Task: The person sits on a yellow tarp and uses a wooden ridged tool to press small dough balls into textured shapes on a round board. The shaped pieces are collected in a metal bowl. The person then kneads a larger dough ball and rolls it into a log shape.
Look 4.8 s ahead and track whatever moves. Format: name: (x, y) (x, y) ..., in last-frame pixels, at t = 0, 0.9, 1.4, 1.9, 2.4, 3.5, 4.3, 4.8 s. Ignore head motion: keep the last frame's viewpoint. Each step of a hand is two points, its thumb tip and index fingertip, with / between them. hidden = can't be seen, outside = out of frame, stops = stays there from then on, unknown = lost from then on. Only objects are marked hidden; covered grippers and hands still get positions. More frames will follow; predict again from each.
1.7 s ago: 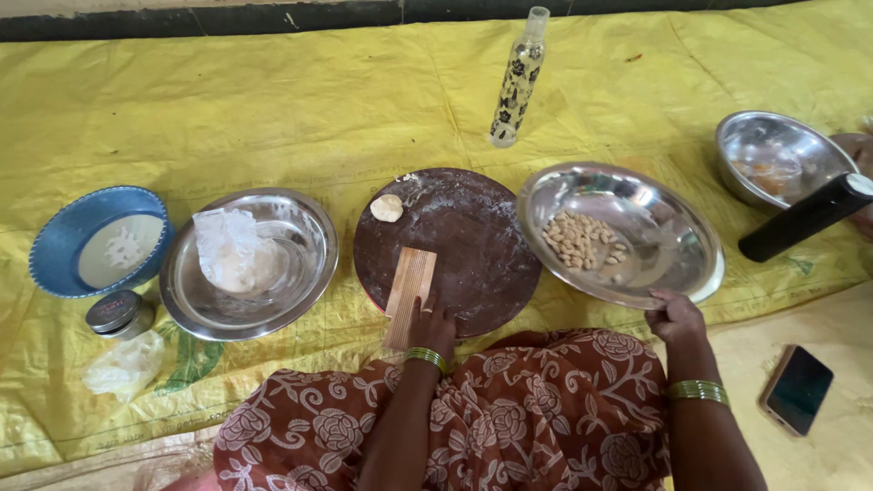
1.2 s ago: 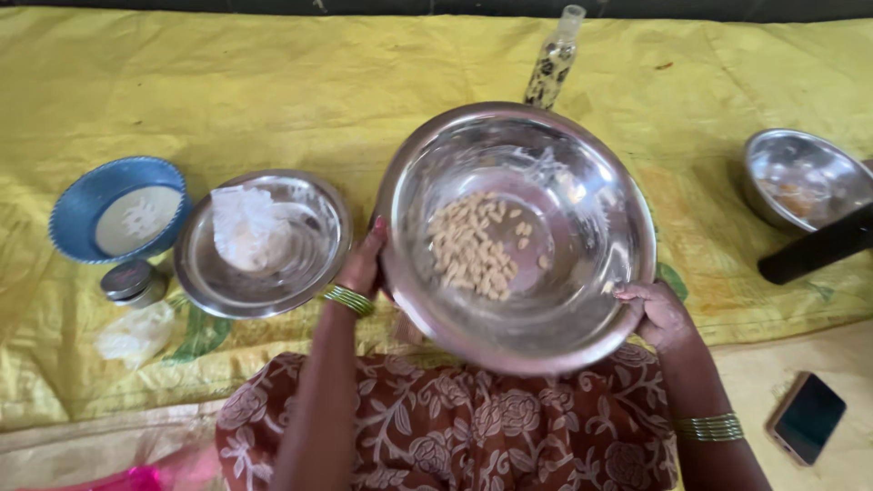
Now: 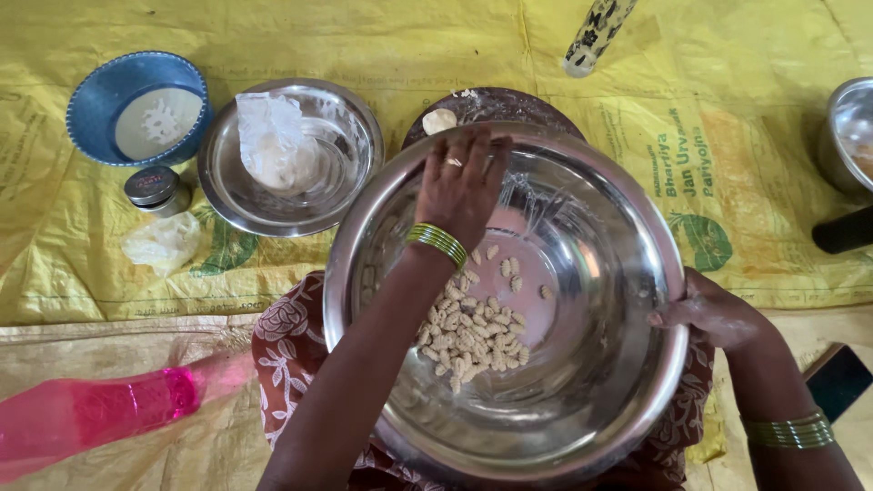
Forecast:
large steel bowl of shaped dough pieces: (505, 303) (502, 286) (498, 274) stops
left hand: (483, 180)/(502, 137) (488, 222)/(497, 190) (503, 276)/(488, 226) (489, 254)/(481, 239) (443, 205)/(453, 187) (438, 196)/(446, 178) (438, 198)/(447, 183) (436, 212)/(449, 186)
right hand: (654, 319)/(646, 282) (611, 288)/(646, 202) (535, 250)/(505, 203) (503, 236)/(493, 220) (530, 226)/(501, 201) (488, 309)/(464, 277) (475, 322)/(443, 291) (475, 262)/(474, 245)

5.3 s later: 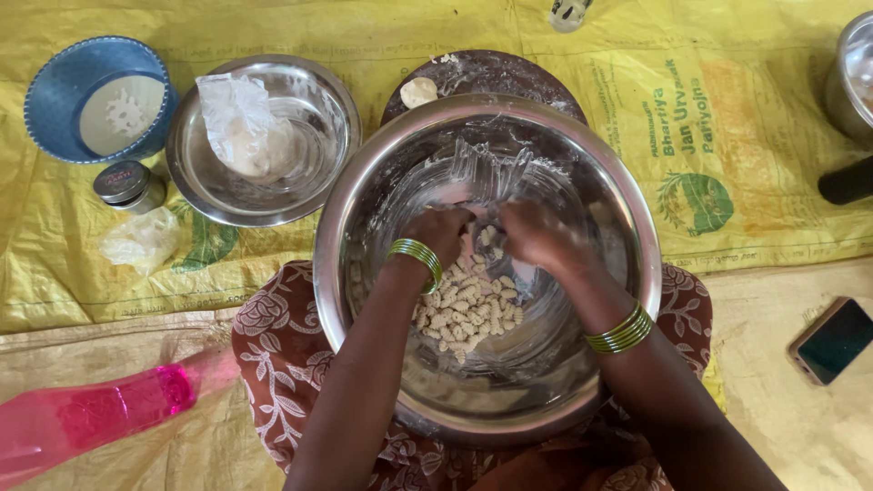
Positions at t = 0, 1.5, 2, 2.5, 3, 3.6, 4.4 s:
left hand: (454, 237)/(470, 226) (431, 212)/(446, 194) (430, 216)/(444, 195) (434, 213)/(434, 211) (429, 227)/(423, 226) stops
right hand: (513, 236)/(499, 221) (457, 291)/(430, 292) (450, 315)/(422, 320) (509, 235)/(484, 221) (466, 297)/(456, 300) (459, 286)/(432, 279) (512, 260)/(491, 263)

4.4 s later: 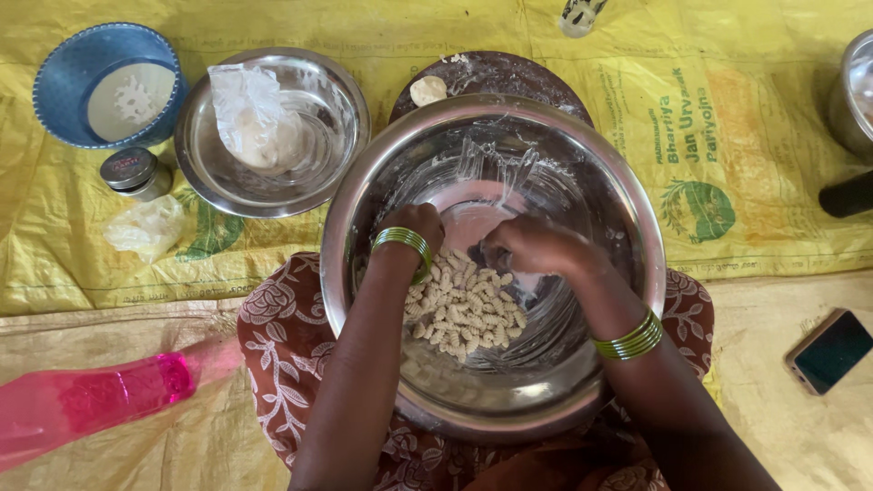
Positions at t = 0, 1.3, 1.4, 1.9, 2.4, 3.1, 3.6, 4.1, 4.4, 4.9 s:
large steel bowl of shaped dough pieces: (492, 269) (490, 267) (488, 262) (510, 267) (643, 128) (679, 141) (685, 151) (697, 157) stops
small dough ball: (428, 91) (428, 91) (428, 91) (428, 91) (428, 91) (428, 91) (428, 91) (428, 91) (439, 97) (456, 105)
left hand: (436, 226)/(426, 223) (443, 230)/(446, 227) (446, 228)/(446, 226) (457, 160)/(466, 158) (445, 154)/(456, 145) (447, 164)/(454, 158) (446, 165)/(450, 157) (438, 172)/(444, 155) (446, 182)/(437, 153) (454, 178)/(456, 155)
right hand: (517, 260)/(496, 263) (603, 209)/(616, 195) (603, 214)/(614, 202) (662, 296)/(661, 260) (728, 200)/(725, 196) (698, 210)/(704, 212) (730, 204)/(758, 210) (435, 138)/(428, 109) (424, 109)/(408, 82) (465, 98)/(458, 91)

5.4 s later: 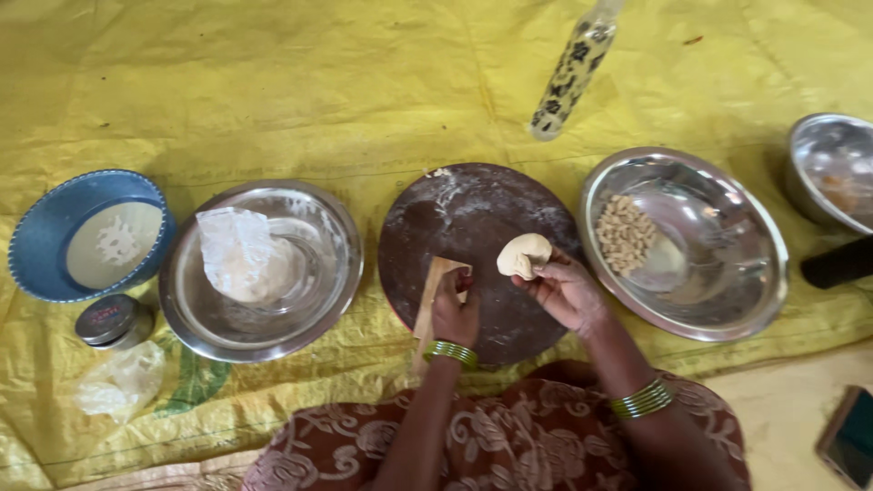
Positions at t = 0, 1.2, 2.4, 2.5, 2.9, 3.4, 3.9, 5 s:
small dough ball: (524, 255) (530, 262) (502, 237) (503, 238) (520, 251) (537, 254) (492, 243) (544, 246)
left hand: (476, 289)/(465, 270) (516, 256)/(522, 252) (493, 248)/(492, 244) (490, 247)/(492, 242) (506, 258)/(507, 255) (553, 278)/(522, 272) (476, 245)/(475, 235) (555, 292)/(528, 261)
right hand: (540, 263)/(530, 249) (530, 261)/(517, 244) (496, 244)/(498, 216) (492, 249)/(495, 217) (512, 256)/(513, 237) (540, 233)/(535, 240) (506, 249)/(500, 230) (553, 215)/(536, 229)

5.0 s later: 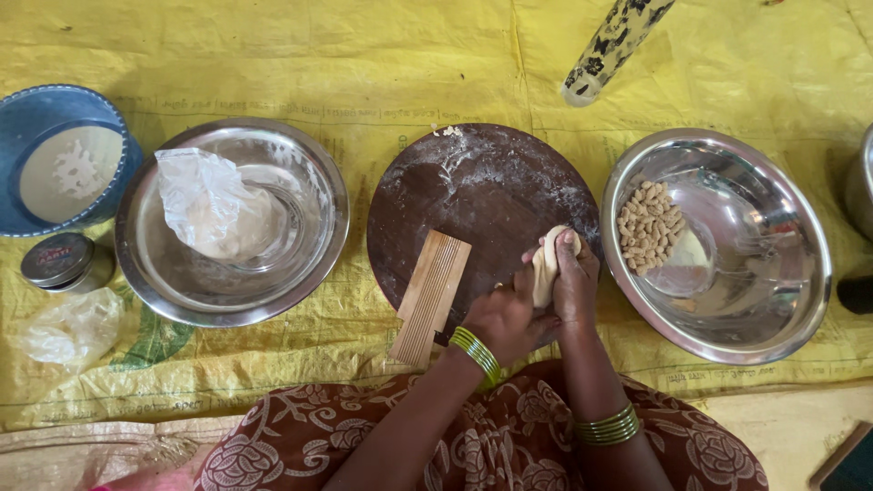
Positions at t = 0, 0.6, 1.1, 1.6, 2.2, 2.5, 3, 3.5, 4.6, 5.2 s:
small dough ball: (550, 263) (525, 265) (528, 270) (557, 283) (527, 267) (505, 277) (514, 267) (538, 264) (467, 264) (491, 293)
left hand: (553, 321)/(527, 274) (510, 252)/(508, 247) (530, 308)/(507, 296) (544, 326)/(507, 266) (519, 276)/(472, 232) (492, 284)/(469, 226) (512, 300)/(488, 217) (518, 315)/(515, 223) (449, 238)/(455, 224) (412, 228)/(442, 217)
right hand: (570, 225)/(545, 236) (553, 250)/(525, 241) (531, 243)/(522, 238) (599, 240)/(562, 264) (584, 240)/(544, 251) (518, 269)/(495, 242) (508, 279)/(502, 231) (544, 239)/(540, 238) (516, 265)/(494, 261) (467, 305)/(467, 273)

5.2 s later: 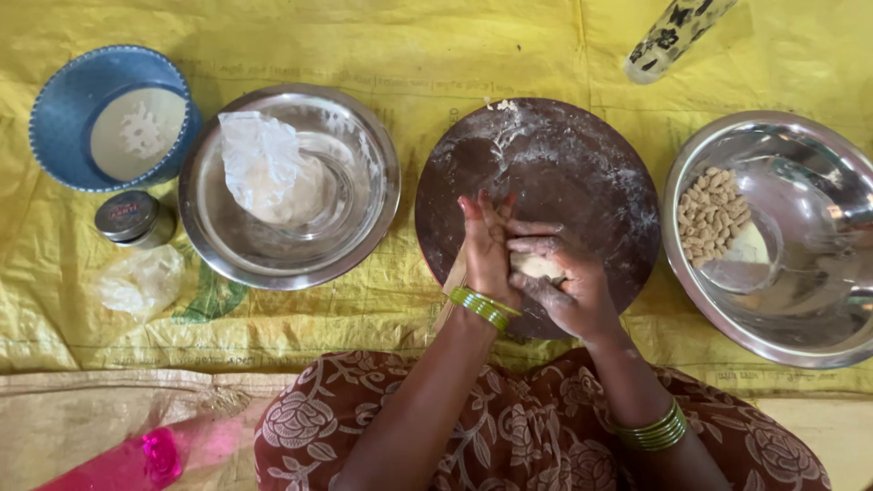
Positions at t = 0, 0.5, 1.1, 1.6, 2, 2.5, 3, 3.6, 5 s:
small dough ball: (535, 266) (566, 279) (584, 245) (591, 234) (592, 239) (574, 257) (589, 273) (567, 227) (593, 269)
left hand: (457, 199)/(484, 191) (457, 195)/(493, 189) (520, 216)/(531, 209) (569, 240)/(563, 233) (556, 241)/(548, 238) (533, 248)/(539, 220) (540, 246)/(545, 222) (565, 240)/(555, 220) (558, 252)/(557, 246)
right hand: (511, 277)/(513, 244) (581, 229)/(580, 242) (640, 213)/(603, 214) (617, 210)/(588, 198) (584, 233)/(595, 196) (627, 228)/(579, 234) (649, 219)/(599, 255) (595, 216)/(586, 206) (666, 219)/(624, 249)

